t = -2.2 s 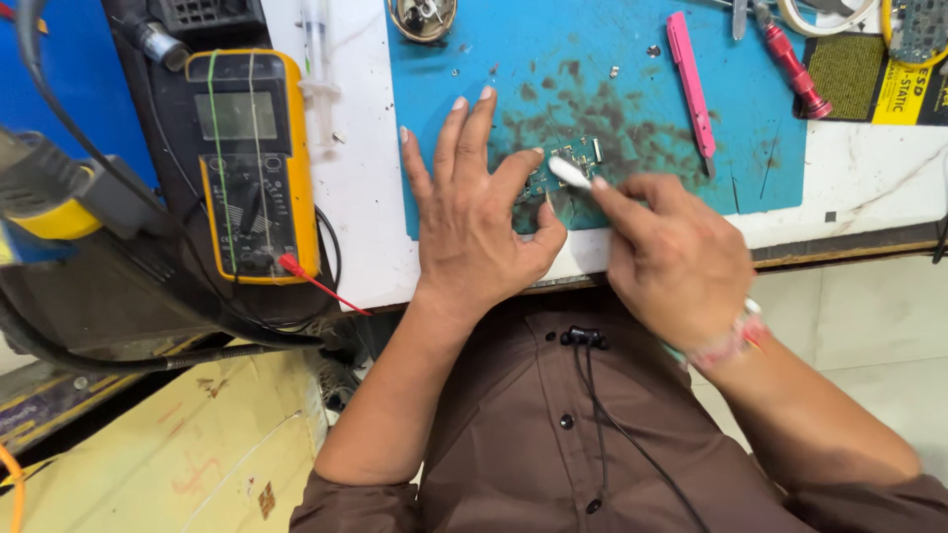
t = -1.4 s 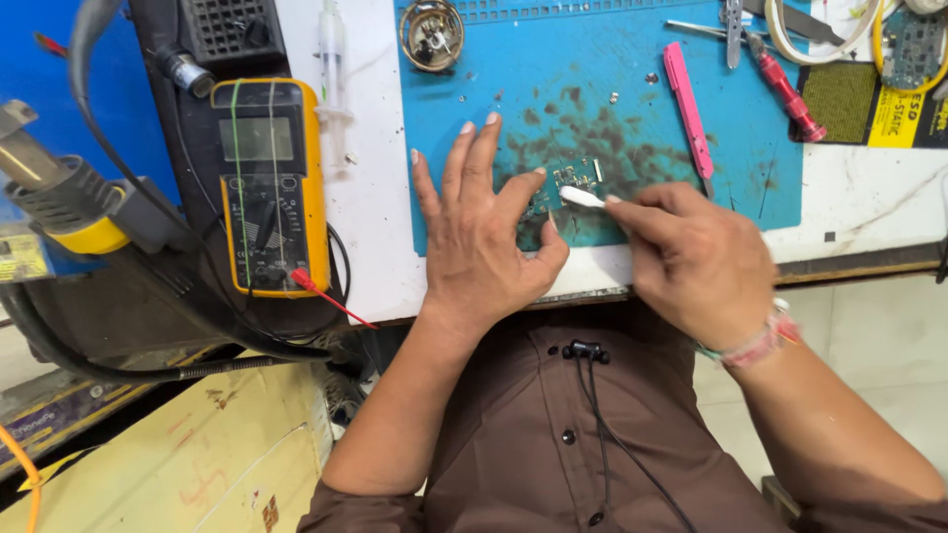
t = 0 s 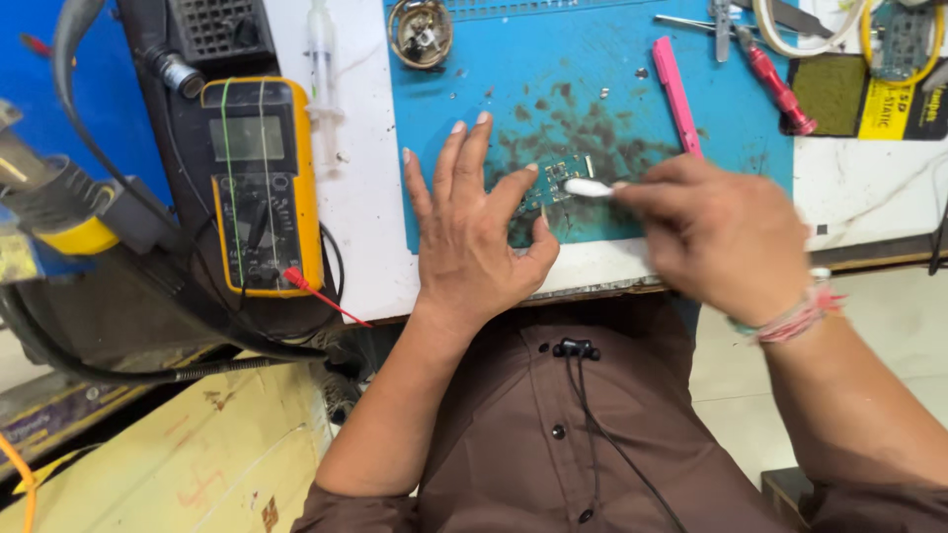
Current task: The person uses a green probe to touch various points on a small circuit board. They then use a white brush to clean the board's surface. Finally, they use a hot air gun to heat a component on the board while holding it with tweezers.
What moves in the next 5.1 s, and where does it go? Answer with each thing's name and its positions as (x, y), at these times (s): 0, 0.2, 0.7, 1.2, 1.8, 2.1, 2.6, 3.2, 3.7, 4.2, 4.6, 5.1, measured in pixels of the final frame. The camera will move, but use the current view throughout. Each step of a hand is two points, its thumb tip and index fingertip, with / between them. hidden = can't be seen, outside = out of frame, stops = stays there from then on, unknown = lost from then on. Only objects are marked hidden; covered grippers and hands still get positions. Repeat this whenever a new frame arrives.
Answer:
white and red toothbrush: (604, 190) (600, 191) (569, 198) (589, 186) (577, 176) (579, 172) (575, 183) (583, 172) (577, 178) (577, 187) (644, 194) (608, 170)
right hand: (639, 221)/(613, 191) (642, 214)/(620, 191) (608, 241)/(590, 201) (619, 206)/(602, 186) (638, 183)/(606, 172) (642, 175)/(607, 162) (639, 192)/(601, 176) (622, 213)/(594, 177) (613, 212)/(590, 182) (614, 218)/(590, 192) (658, 199)/(664, 188) (627, 182)/(619, 171)

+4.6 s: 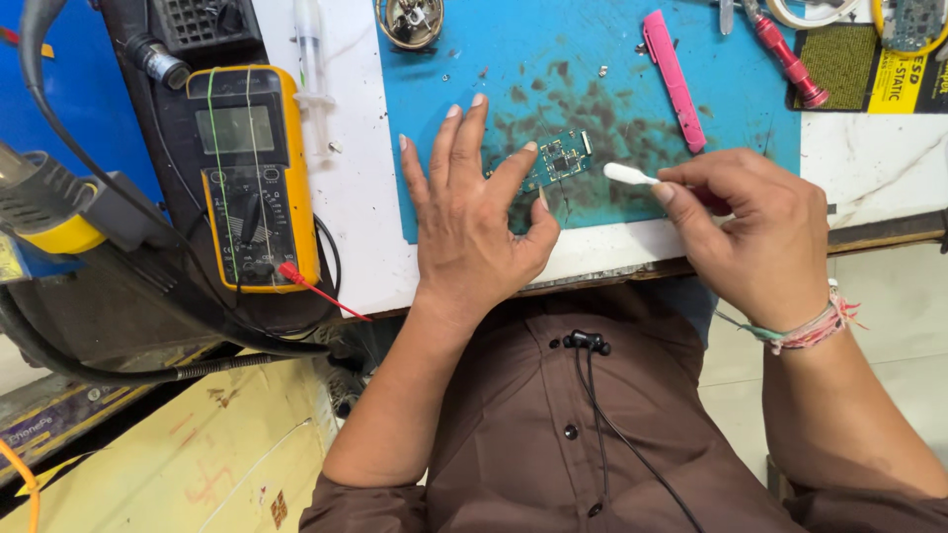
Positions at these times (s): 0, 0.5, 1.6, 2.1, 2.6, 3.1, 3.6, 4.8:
white and red toothbrush: (649, 181) (613, 157) (819, 60) stops
black and yellow hot air gun: (65, 232) (65, 232) (65, 232) (50, 211) (236, 163) (608, 158) (391, 216) (490, 208)
metal tweezers: (726, 13) (726, 13) (726, 13) (726, 13) (726, 13) (726, 13) (726, 13) (780, 23)
left hand: (540, 210)/(528, 154) (539, 209)/(530, 152) (525, 215)/(519, 153) (171, 284)/(151, 277) (309, 289)/(235, 271) (561, 444)/(528, 387) (254, 388)/(266, 296) (412, 154)/(417, 196)
right hand: (662, 186)/(669, 175) (630, 169)/(623, 158) (685, 127)/(702, 107) (711, 142)/(728, 133) (638, 230)/(651, 227) (527, 237)/(503, 216) (566, 219)/(560, 187) (738, 10)/(745, 5)

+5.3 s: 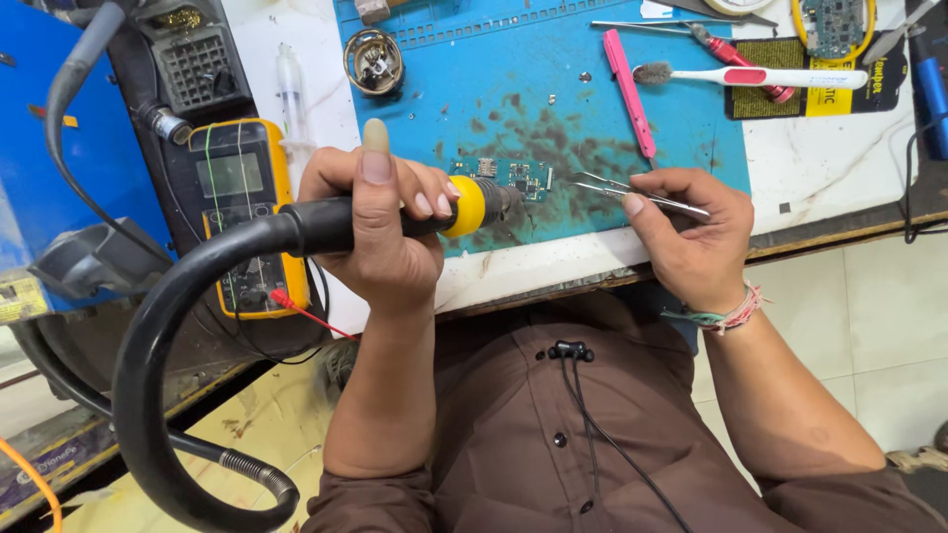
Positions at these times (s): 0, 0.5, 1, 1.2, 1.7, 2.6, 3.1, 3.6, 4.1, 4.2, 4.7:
metal tweezers: (644, 197) (629, 202) (598, 203) stops
left hand: (372, 155)/(380, 192) (374, 153)/(385, 190) (369, 158)/(384, 197) (368, 159)/(382, 197) (369, 161)/(383, 199) (371, 173)/(378, 202) stops
right hand: (631, 200)/(638, 185) (613, 208)/(620, 191) (587, 212)/(594, 198) (587, 212)/(594, 198) (587, 211)/(593, 200) (585, 210)/(591, 197) stops

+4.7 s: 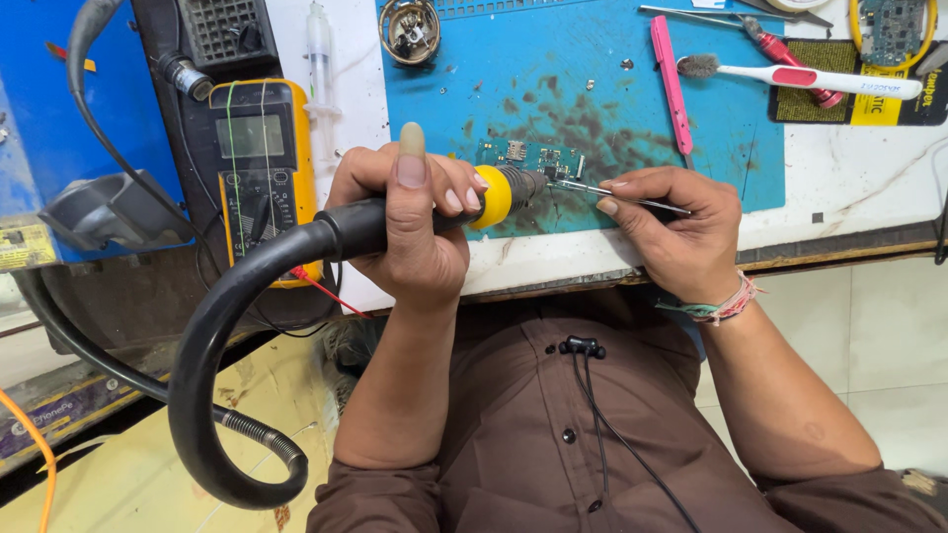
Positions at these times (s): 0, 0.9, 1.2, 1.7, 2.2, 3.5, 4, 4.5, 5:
small green circuit board: (533, 157) (533, 157) (533, 157) (533, 157) (503, 132) (580, 51) stops
black and yellow hot air gun: (487, 195) (411, 260) outside (59, 219) (85, 229) stops
metal tweezers: (625, 197) (632, 195) (635, 196) (636, 196) (529, 80) outside stops
white phone display panel: hidden hidden hidden hidden hidden outside (530, 182) (616, 69) (673, 47)
open phone body with battery: hidden hidden hidden hidden hidden (886, 288) (465, 153) (496, 188) (542, 177)
left hand: (406, 158)/(417, 190) (291, 291)/(348, 281) outside/(32, 375) (80, 313)/(141, 258) (149, 344)/(227, 297) (554, 270)/(564, 255) (487, 178)/(543, 149) (447, 179)/(508, 136) (546, 181)/(521, 129)
right hand: (608, 202)/(617, 188) (616, 200)/(623, 185) (619, 202)/(630, 188) (623, 199)/(630, 181) (530, 152)/(536, 109) (947, 256)/(942, 210) (543, 230)/(554, 194) (652, 72)/(650, 65) (709, 69)/(701, 43)

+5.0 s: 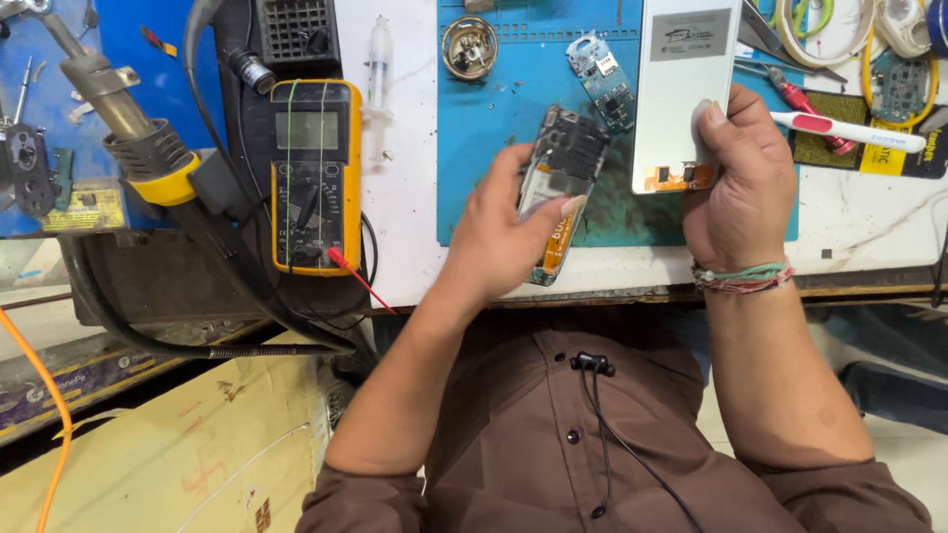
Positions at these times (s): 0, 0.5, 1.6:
white phone display panel: (684, 89) (713, 122) (580, 194)
left hand: (563, 196)/(544, 148) (540, 194)/(543, 174) (568, 225)/(581, 231)
right hand: (715, 110)/(708, 87) (734, 159)/(733, 131) (610, 287)/(615, 254)

